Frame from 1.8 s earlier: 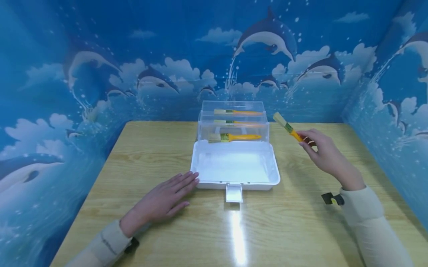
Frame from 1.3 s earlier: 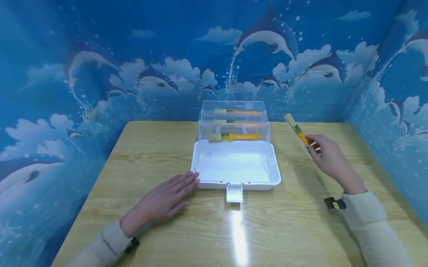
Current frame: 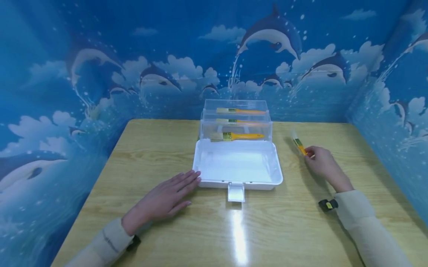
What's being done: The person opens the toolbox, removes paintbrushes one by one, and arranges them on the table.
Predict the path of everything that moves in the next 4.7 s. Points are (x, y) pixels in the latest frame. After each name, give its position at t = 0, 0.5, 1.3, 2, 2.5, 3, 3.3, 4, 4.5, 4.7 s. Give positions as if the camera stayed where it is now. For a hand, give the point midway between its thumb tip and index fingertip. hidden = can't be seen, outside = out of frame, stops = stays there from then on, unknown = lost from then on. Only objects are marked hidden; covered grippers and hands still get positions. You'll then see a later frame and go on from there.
medium orange-handled paintbrush: (302, 149) (298, 154) (295, 155) stops
right hand: (305, 153) (302, 159) (299, 160) (296, 160) (296, 160) (296, 160) (296, 160) (298, 157) (296, 150) (291, 147)

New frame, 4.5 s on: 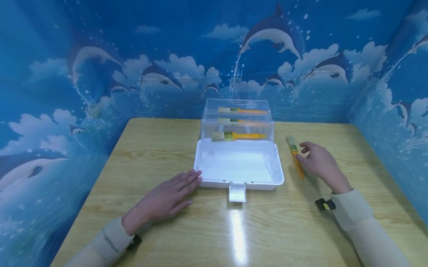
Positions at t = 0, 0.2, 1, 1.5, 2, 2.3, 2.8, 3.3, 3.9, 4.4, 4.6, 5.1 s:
right hand: (297, 151) (293, 147) (271, 142) (262, 136) (255, 134) (253, 134) (249, 137) (247, 140) (244, 140) (243, 140) stops

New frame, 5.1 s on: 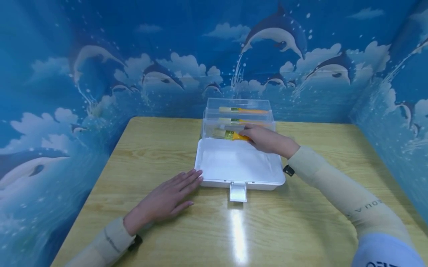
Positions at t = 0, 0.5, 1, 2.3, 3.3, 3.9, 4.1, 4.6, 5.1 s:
wide orange-handled paintbrush: (239, 136) (239, 136) (240, 136) (242, 136) (252, 132) (263, 131) (268, 131) (279, 132) (289, 137)
right hand: (241, 140) (242, 139) (242, 138) (244, 139) (258, 134) (268, 136) (272, 135) (282, 137) (293, 142)

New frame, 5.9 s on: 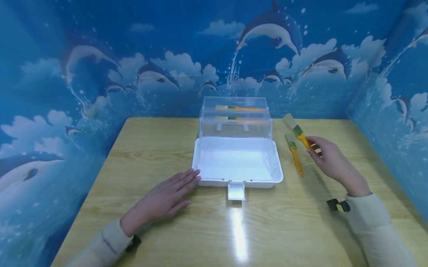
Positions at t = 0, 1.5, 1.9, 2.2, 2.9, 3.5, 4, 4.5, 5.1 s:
wide orange-handled paintbrush: (303, 139) (328, 155) (329, 157) (328, 158) (320, 155) (316, 153) stops
right hand: (306, 145) (331, 160) (331, 166) (330, 164) (320, 162) (317, 160) (318, 159) (317, 158) (317, 155)

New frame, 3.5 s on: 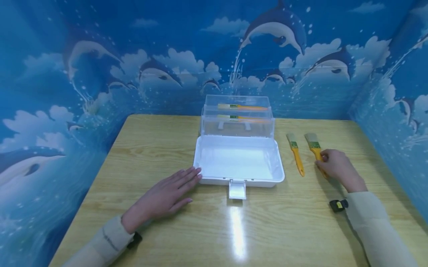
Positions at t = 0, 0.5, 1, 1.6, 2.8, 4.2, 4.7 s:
right hand: (318, 161) (319, 159) (319, 158) (319, 155) (292, 139) (263, 117) (253, 114)

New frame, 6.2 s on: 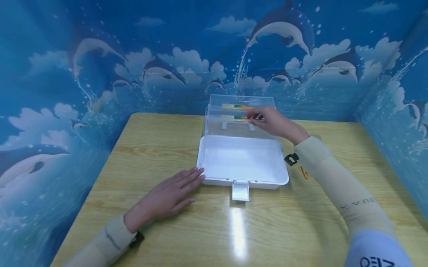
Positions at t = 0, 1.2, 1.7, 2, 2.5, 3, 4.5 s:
narrow orange-handled paintbrush: (245, 118) (246, 117) (246, 118) (246, 118) (247, 117) (249, 117) (263, 114)
right hand: (246, 119) (245, 117) (248, 118) (250, 118) (252, 119) (253, 119) (267, 116)

